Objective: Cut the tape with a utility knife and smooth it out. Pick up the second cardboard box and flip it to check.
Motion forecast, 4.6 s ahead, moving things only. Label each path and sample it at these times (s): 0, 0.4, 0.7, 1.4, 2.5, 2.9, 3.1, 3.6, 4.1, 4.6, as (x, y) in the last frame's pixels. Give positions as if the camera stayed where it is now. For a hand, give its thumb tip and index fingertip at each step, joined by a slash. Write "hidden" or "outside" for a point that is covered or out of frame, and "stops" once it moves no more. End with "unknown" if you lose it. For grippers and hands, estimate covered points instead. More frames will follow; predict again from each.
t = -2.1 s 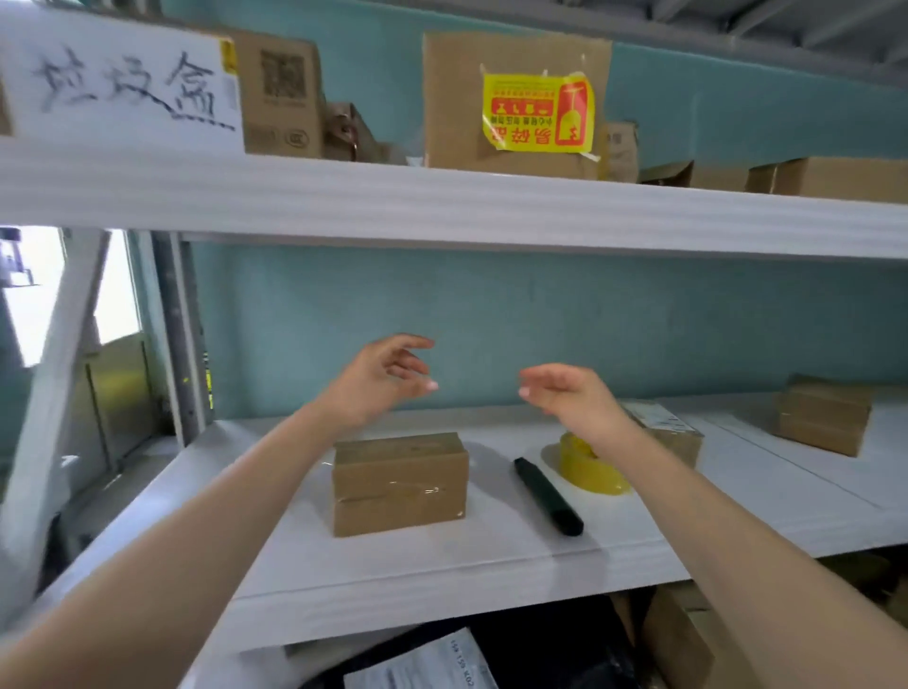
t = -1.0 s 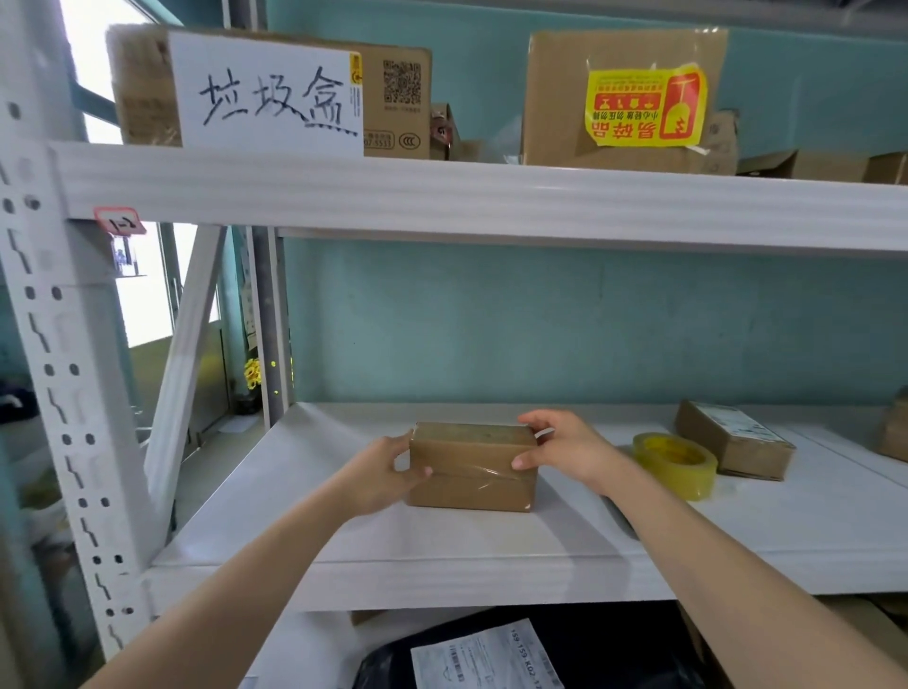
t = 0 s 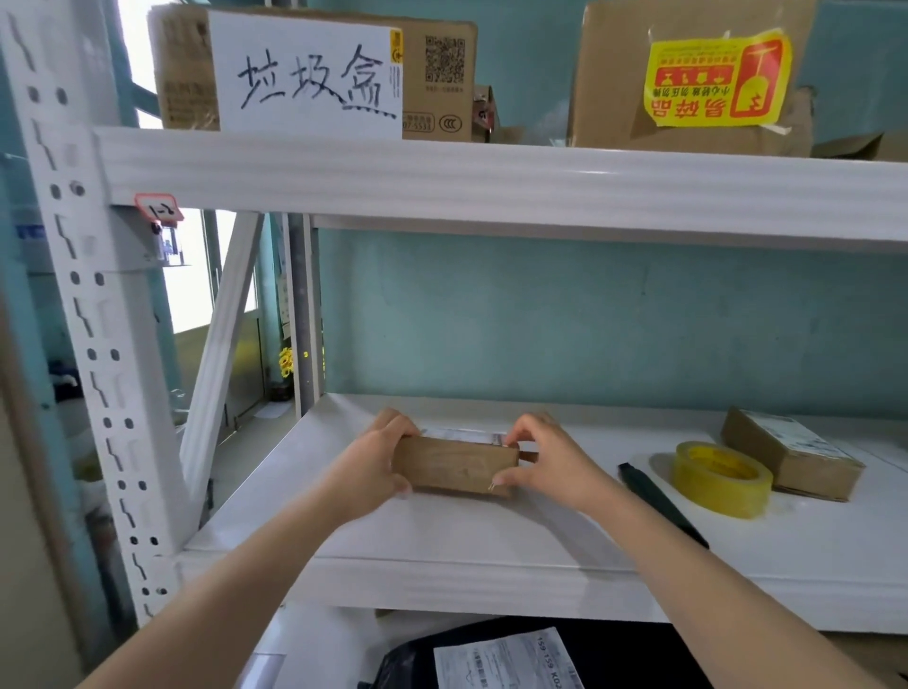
small cardboard box with white label: (792, 455) (792, 455) (792, 455) (792, 455) (792, 455) (792, 455) (792, 455) (806, 433) (797, 428) (776, 443)
left hand: (411, 490)/(419, 438) (385, 446)/(384, 434) (423, 438)/(428, 463) (439, 391)/(439, 366) (730, 413)/(722, 397) (787, 426)/(770, 414) (794, 430)/(780, 427) (810, 428)/(787, 417) (805, 407)/(770, 384) (796, 362)/(748, 355)
right hand: (489, 483)/(505, 447) (493, 464)/(493, 438) (480, 465)/(476, 445) (572, 386)/(570, 377) outside (900, 427)/(896, 423) (867, 439)/(855, 433) (843, 434)/(844, 442) (865, 385)/(854, 367) (832, 439)/(795, 412)

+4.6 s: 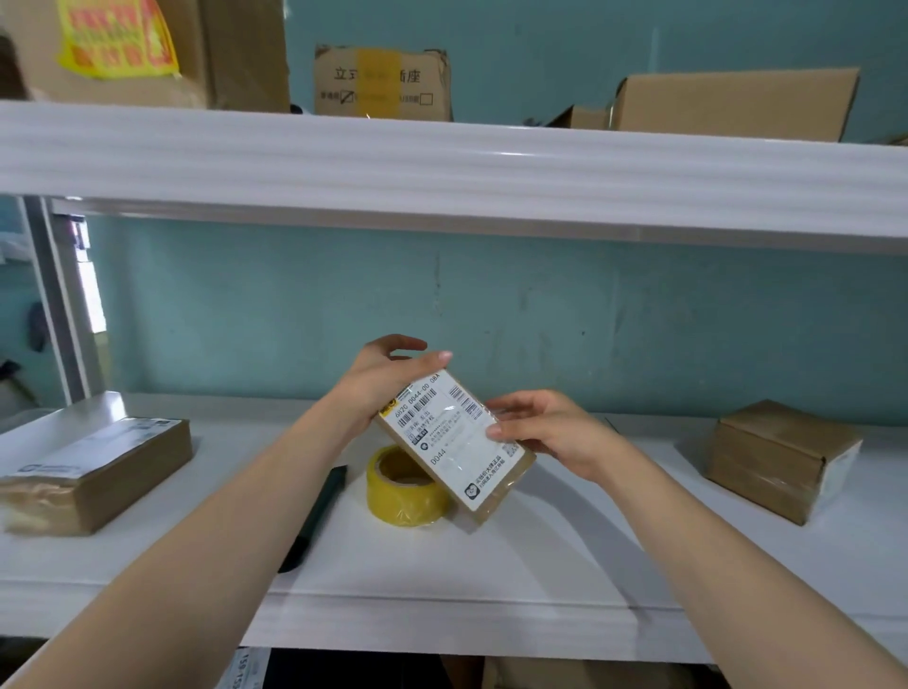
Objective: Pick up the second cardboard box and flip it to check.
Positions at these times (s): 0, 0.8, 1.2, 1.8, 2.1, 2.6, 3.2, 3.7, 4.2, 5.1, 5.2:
small cardboard box with white label: (455, 443) (466, 405) (470, 403) (467, 396) (458, 381) (481, 417) (463, 525) (455, 501) (459, 510) stops
yellowish roll of clear tape: (409, 486) (409, 486) (409, 486) (409, 486) (409, 486) (409, 486) (409, 486) (409, 486) (409, 486) (404, 429) (387, 395)
left hand: (450, 355)/(429, 348) (429, 405)/(429, 393) (461, 409)/(473, 410) (440, 403)/(438, 396) (442, 406)/(424, 379) (418, 401)/(427, 411) (381, 509)/(386, 524) (390, 481)/(385, 492) (397, 484)/(387, 494) (399, 450)/(392, 439) (401, 421)/(380, 415)
right hand: (485, 440)/(482, 409) (509, 420)/(496, 412) (478, 412)/(491, 393) (498, 414)/(502, 379) (498, 416)/(498, 391) (534, 401)/(523, 397) (518, 479)/(497, 493) (502, 461)/(495, 475) (507, 471)/(504, 482) (506, 445)/(503, 441) (502, 436)/(499, 432)

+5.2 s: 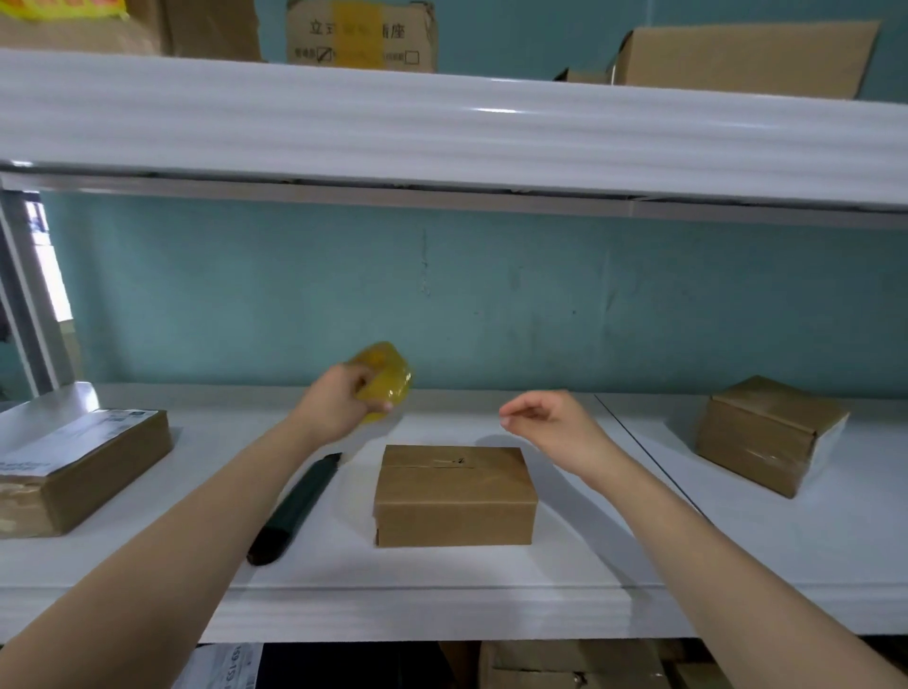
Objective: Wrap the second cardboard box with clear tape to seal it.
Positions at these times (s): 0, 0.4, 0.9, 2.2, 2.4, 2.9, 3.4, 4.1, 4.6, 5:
yellowish roll of clear tape: (377, 379) (389, 354) (329, 383) (222, 447) (279, 445) (297, 465) (294, 508) (307, 503) (296, 504) (252, 510)
left hand: (392, 406)/(371, 401) (433, 392)/(420, 372) (436, 402)/(386, 398) (393, 379)/(347, 401) (388, 383)/(352, 410) (372, 420)/(326, 430) (377, 444)/(348, 448) (364, 461)/(353, 463) stops
right hand: (498, 419)/(495, 415) (432, 374)/(444, 342) (472, 328)/(469, 336) (564, 328)/(568, 324) (567, 385)/(569, 381) (592, 437)/(595, 429) (587, 465)/(585, 456) (544, 493)/(533, 491) (528, 452)/(513, 433) (481, 442)/(480, 456)

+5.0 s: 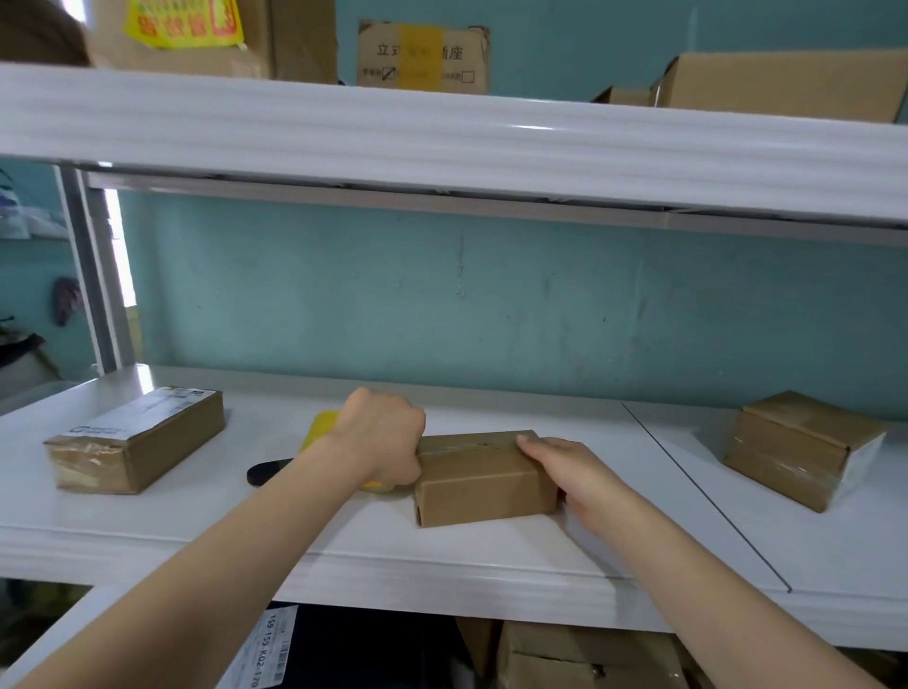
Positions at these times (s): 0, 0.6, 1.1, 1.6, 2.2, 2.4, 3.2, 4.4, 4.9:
small cardboard box with white label: (484, 477) (510, 403) (538, 389) (513, 388) (513, 436) (515, 439) (533, 434) (572, 400) (546, 407)
yellowish roll of clear tape: (352, 453) (391, 445) (382, 432) (436, 429) (438, 434) (441, 435) (380, 452) (411, 431) (416, 441)
left hand: (404, 446)/(395, 446) (431, 379)/(405, 409) (435, 376)/(368, 383) (468, 361)/(441, 400) (496, 375)/(449, 381) (494, 380)/(459, 401) (457, 391)/(397, 391) (442, 372)/(397, 398) (465, 385)/(424, 406)
right hand: (513, 436)/(511, 450) (555, 371)/(550, 367) (581, 370)/(575, 372) (552, 403)/(528, 398) (512, 361)/(486, 386) (507, 362)/(503, 355) (517, 361)/(549, 387) (621, 348)/(603, 359) (595, 365)/(570, 369)

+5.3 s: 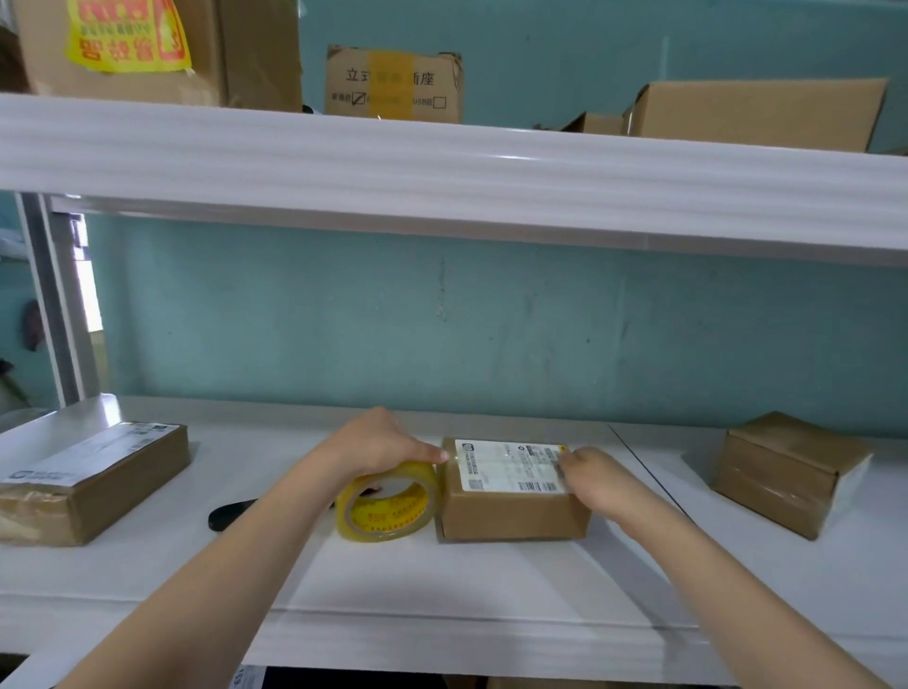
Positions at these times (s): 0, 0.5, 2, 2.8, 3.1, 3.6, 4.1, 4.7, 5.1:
small cardboard box with white label: (514, 489) (519, 512) (532, 437) (482, 475) (476, 476) (480, 479) (493, 467) (502, 456) (513, 462)
yellowish roll of clear tape: (386, 499) (405, 498) (363, 481) (375, 501) (365, 498) (363, 497) (347, 475) (347, 469) (366, 499)
left hand: (453, 454)/(399, 455) (478, 474)/(431, 459) (397, 445)/(370, 471) (460, 408)/(410, 454) (457, 417)/(379, 449) (452, 414)/(401, 455) (398, 406)/(371, 434) (404, 405)/(348, 430) (435, 444)/(375, 460)
right hand: (563, 455)/(557, 475) (485, 478)/(476, 456) (523, 424)/(523, 354) (476, 460)/(474, 380) (455, 459)/(448, 386) (455, 490)/(442, 372) (500, 475)/(495, 391) (516, 458)/(531, 399) (543, 466)/(557, 417)

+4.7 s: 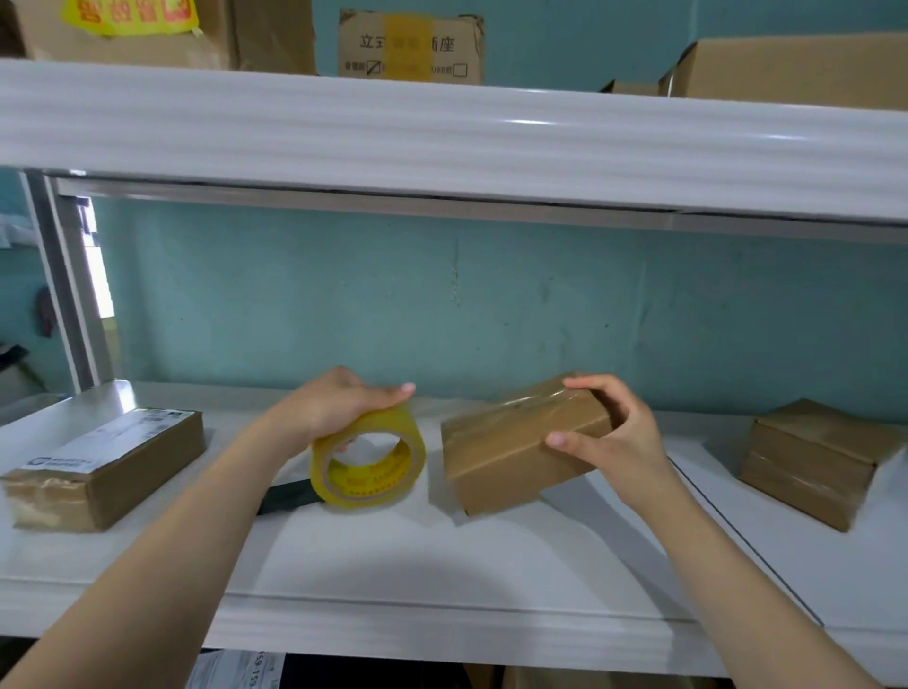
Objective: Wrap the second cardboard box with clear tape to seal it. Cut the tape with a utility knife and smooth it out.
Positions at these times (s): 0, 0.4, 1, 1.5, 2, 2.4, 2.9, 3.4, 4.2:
small cardboard box with white label: (526, 445) (538, 451) (535, 516) (532, 514) (542, 507) (540, 503) stops
yellowish roll of clear tape: (367, 457) (386, 487) (388, 490) (383, 497) (339, 493) (339, 493) (334, 498) (339, 500) (237, 514)
dark green utility knife: (291, 496) (291, 496) (291, 496) (291, 496) (291, 496) (291, 496) (291, 496) (291, 496) (309, 486)
left hand: (424, 392)/(367, 417) (456, 432)/(395, 448) (474, 472)/(417, 462) (428, 457)/(408, 467) (420, 458)/(367, 455) (421, 460)/(377, 465) (414, 468)/(401, 465) (415, 467)/(401, 464) (325, 475)/(311, 472)
right hand: (543, 448)/(558, 386) (572, 456)/(584, 405) (548, 533)/(548, 459) (502, 550)/(471, 451) (516, 552)/(475, 454) (474, 563)/(467, 441) (504, 538)/(497, 430) (439, 393)/(440, 376) (338, 492)/(327, 462)

